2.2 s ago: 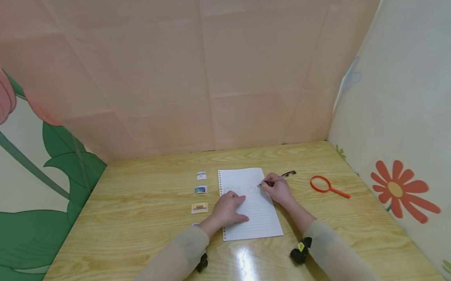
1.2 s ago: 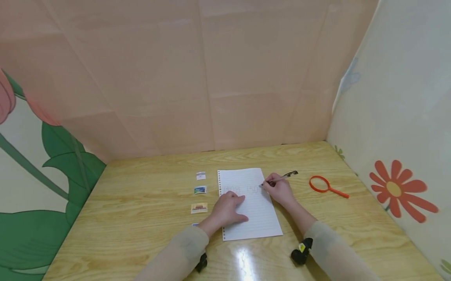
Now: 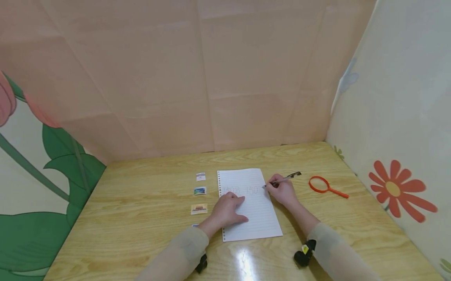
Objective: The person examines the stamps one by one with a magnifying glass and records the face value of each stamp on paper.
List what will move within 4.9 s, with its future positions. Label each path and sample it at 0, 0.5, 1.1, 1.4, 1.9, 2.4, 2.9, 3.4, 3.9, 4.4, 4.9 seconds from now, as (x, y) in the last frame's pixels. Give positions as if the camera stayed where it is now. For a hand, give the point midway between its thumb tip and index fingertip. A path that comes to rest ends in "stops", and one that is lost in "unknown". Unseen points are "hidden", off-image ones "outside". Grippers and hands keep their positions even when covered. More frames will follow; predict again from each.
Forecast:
black pen: (282, 180) (281, 180) (280, 182) (283, 181) (282, 182) (285, 183) (288, 182) (289, 184) (292, 193) (287, 194) (291, 195)
right hand: (277, 185) (276, 185) (274, 188) (277, 186) (277, 187) (280, 189) (280, 187) (280, 184) (285, 183) (290, 178) (292, 180)

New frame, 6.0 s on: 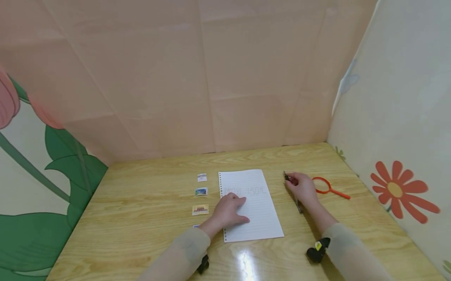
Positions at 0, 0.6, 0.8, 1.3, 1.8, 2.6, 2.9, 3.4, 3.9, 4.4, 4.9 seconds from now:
left hand: (256, 210) (255, 209) (255, 207) (235, 199) (215, 191) (210, 190) stops
right hand: (295, 179) (296, 180) (297, 180) (307, 181) (326, 180) (342, 185) (344, 189) (345, 190) (344, 191) (343, 192) (337, 188)

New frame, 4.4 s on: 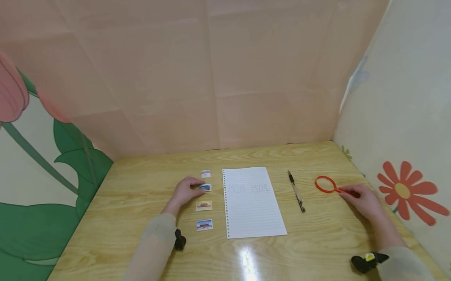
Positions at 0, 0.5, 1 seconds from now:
red magnifying glass: (335, 188) (330, 185) (293, 180)
right hand: (348, 191) (342, 188) (306, 182)

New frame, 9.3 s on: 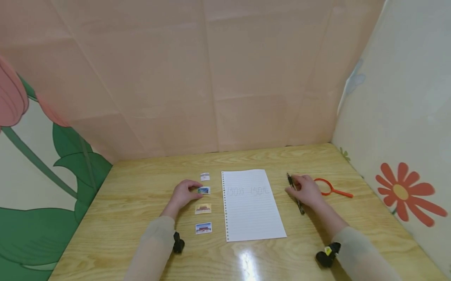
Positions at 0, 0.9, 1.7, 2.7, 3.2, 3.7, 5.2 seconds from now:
black pen: (295, 194) (296, 192) (290, 193) (280, 185) (266, 188) (252, 196) (247, 199)
right hand: (298, 183) (299, 183) (289, 181) (275, 179) (257, 188) (245, 201) (242, 207)

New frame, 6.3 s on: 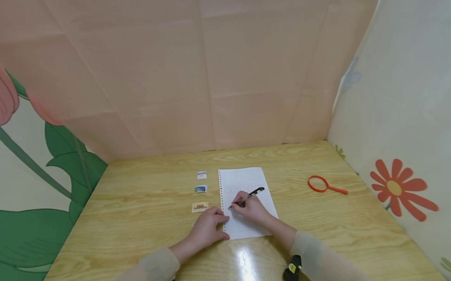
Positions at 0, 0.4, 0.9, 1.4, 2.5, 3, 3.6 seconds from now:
black pen: (246, 197) (249, 194) (247, 194) (249, 198) (252, 194) (253, 198) (255, 193)
right hand: (242, 206) (244, 202) (243, 200) (245, 205) (248, 200) (249, 206) (250, 201)

